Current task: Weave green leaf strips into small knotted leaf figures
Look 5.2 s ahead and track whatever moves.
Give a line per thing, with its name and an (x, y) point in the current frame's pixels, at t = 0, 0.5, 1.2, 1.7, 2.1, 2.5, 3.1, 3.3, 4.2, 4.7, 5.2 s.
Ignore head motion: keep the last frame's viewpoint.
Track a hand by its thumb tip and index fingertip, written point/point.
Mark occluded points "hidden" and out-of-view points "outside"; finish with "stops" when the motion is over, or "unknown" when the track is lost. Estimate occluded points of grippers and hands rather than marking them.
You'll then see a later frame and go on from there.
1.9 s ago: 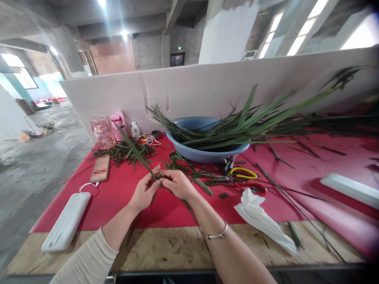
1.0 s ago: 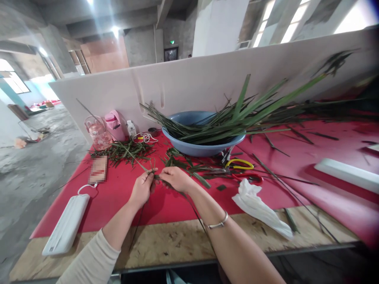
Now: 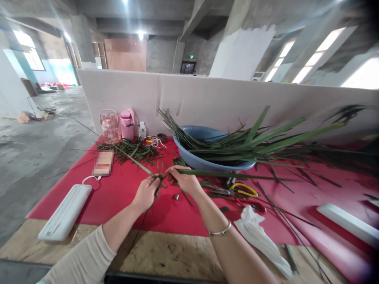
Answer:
left hand: (161, 177)/(164, 177) (160, 176)/(162, 177) (162, 177)/(165, 179) (162, 178)/(163, 181) (165, 180)/(164, 186) (166, 183)/(168, 182) (164, 180)/(165, 178) (161, 177)/(163, 175) (167, 181)/(168, 187) (166, 181)/(165, 187) (166, 183)/(165, 193)
right hand: (170, 167)/(166, 172) (180, 182)/(176, 178) (166, 176)/(162, 164) (163, 178)/(162, 180) (166, 175)/(166, 175) (176, 170)/(163, 180) (184, 178)/(183, 177) (179, 182)/(173, 194) (171, 176)/(166, 171) (167, 179)/(163, 179) (166, 179)/(164, 179)

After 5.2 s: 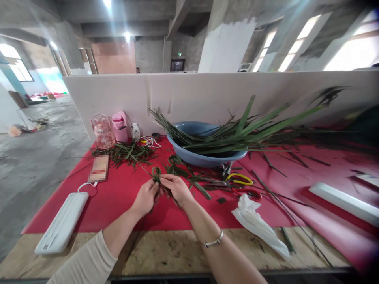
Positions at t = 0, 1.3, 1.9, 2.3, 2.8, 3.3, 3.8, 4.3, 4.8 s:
knotted green leaf figure: (157, 178) (163, 184) (155, 176) (150, 172) (153, 175) stops
left hand: (161, 181)/(161, 191) (166, 187)/(169, 182) (158, 178)/(159, 174) (151, 173)/(152, 169) (155, 175)/(153, 169) (155, 175)/(153, 166) (155, 176)/(158, 179) (158, 178)/(157, 184) (156, 177)/(155, 182)
right hand: (161, 177)/(159, 178) (168, 170)/(167, 175) (162, 178)/(159, 173) (163, 189)/(156, 187) (160, 180)/(152, 172) (160, 180)/(154, 183) (162, 186)/(152, 176) (162, 179)/(158, 180) (161, 180)/(153, 177)

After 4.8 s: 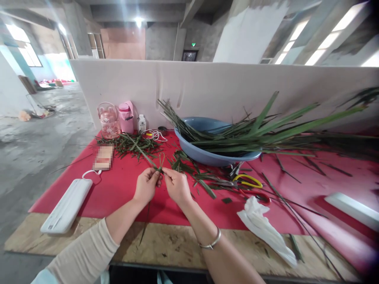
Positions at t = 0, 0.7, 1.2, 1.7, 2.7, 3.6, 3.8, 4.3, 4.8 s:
knotted green leaf figure: (159, 170) (161, 171) (162, 176) (162, 177) (165, 174) (168, 176) (168, 175) (162, 171) (164, 175)
left hand: (161, 170)/(160, 175) (161, 172)/(160, 173) (161, 170)/(163, 170) (164, 171)/(160, 175) (166, 171)/(163, 173) (170, 177)/(168, 178) (170, 177)/(167, 178) (163, 169)/(161, 173) (165, 171)/(162, 176)
right hand: (166, 174)/(157, 170) (163, 172)/(160, 172) (158, 175)/(157, 179) (158, 177)/(161, 179) (171, 160)/(166, 163) (168, 170)/(172, 174) (171, 166)/(174, 170) (183, 159)/(182, 165) (187, 157)/(181, 169)

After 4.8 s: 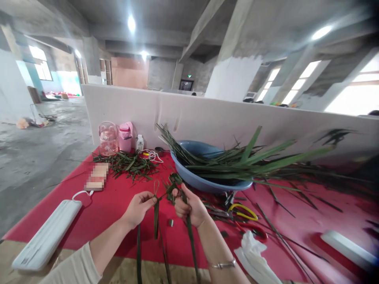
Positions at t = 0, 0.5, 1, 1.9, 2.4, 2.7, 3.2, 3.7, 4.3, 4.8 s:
knotted green leaf figure: (157, 200) (160, 201) (157, 199) (160, 199) (157, 197) (157, 198) (160, 196) (157, 195) (153, 190) (154, 195)
left hand: (158, 197)/(155, 202) (161, 201)/(162, 206) (158, 197)/(159, 201) (160, 204)/(161, 192) (158, 199)/(161, 191) (157, 198)/(161, 193) (160, 201)/(163, 193) (157, 198)/(151, 182) (151, 192)/(151, 183) (156, 198)/(154, 186)
right hand: (181, 183)/(175, 196) (165, 194)/(156, 199) (157, 192)/(165, 194) (162, 194)/(161, 203) (159, 196)/(157, 198) (158, 196)/(157, 194) (163, 191)/(163, 192) (160, 197)/(157, 185) (164, 207)/(158, 200) (159, 199)/(150, 194)

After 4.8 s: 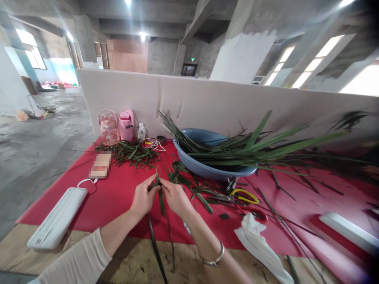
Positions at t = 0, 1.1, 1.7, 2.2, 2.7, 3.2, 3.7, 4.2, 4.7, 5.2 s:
left hand: (159, 185)/(158, 174) (158, 185)/(157, 185) (160, 186)/(165, 179) (158, 186)/(162, 179) (162, 188)/(164, 183) (159, 184)/(157, 188) (156, 187)/(154, 195) (160, 189)/(162, 191) (157, 186)/(155, 189) (156, 183)/(155, 185)
right hand: (163, 186)/(154, 182) (161, 189)/(160, 193) (164, 184)/(161, 189) (161, 184)/(160, 189) (161, 182)/(164, 189) (160, 185)/(158, 189) (162, 186)/(158, 189) (162, 188)/(163, 195) (160, 189)/(158, 193) (158, 188)/(158, 197)

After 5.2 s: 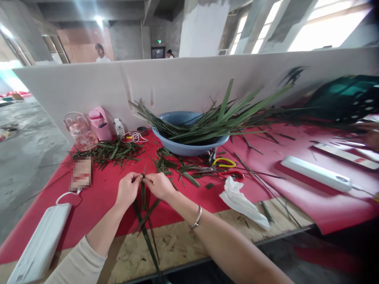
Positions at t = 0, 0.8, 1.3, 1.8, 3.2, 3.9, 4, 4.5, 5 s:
knotted green leaf figure: (143, 178) (129, 180) (129, 179) (129, 180) (119, 171) (121, 168) stops
scissors with yellow and red handles: (219, 170) (219, 170) (219, 170) (219, 170) (241, 177) stops
bunch of green leaf offcuts: (169, 163) (169, 163) (169, 163) (191, 192) (194, 196) stops
left hand: (142, 175)/(142, 177) (129, 177)/(133, 179) (127, 176)/(132, 177) (128, 178)/(129, 181) (118, 172)/(116, 167) (109, 181)/(109, 172) (115, 186)/(114, 178) (166, 193)/(170, 191) (157, 194)/(162, 192)
right hand: (145, 179)/(147, 187) (129, 162)/(130, 147) (129, 148)/(130, 135) (178, 197)/(173, 180) (241, 180)/(234, 169) (205, 166)/(195, 164) (205, 165)/(199, 165) (160, 200)/(161, 206) (155, 194)/(156, 200)

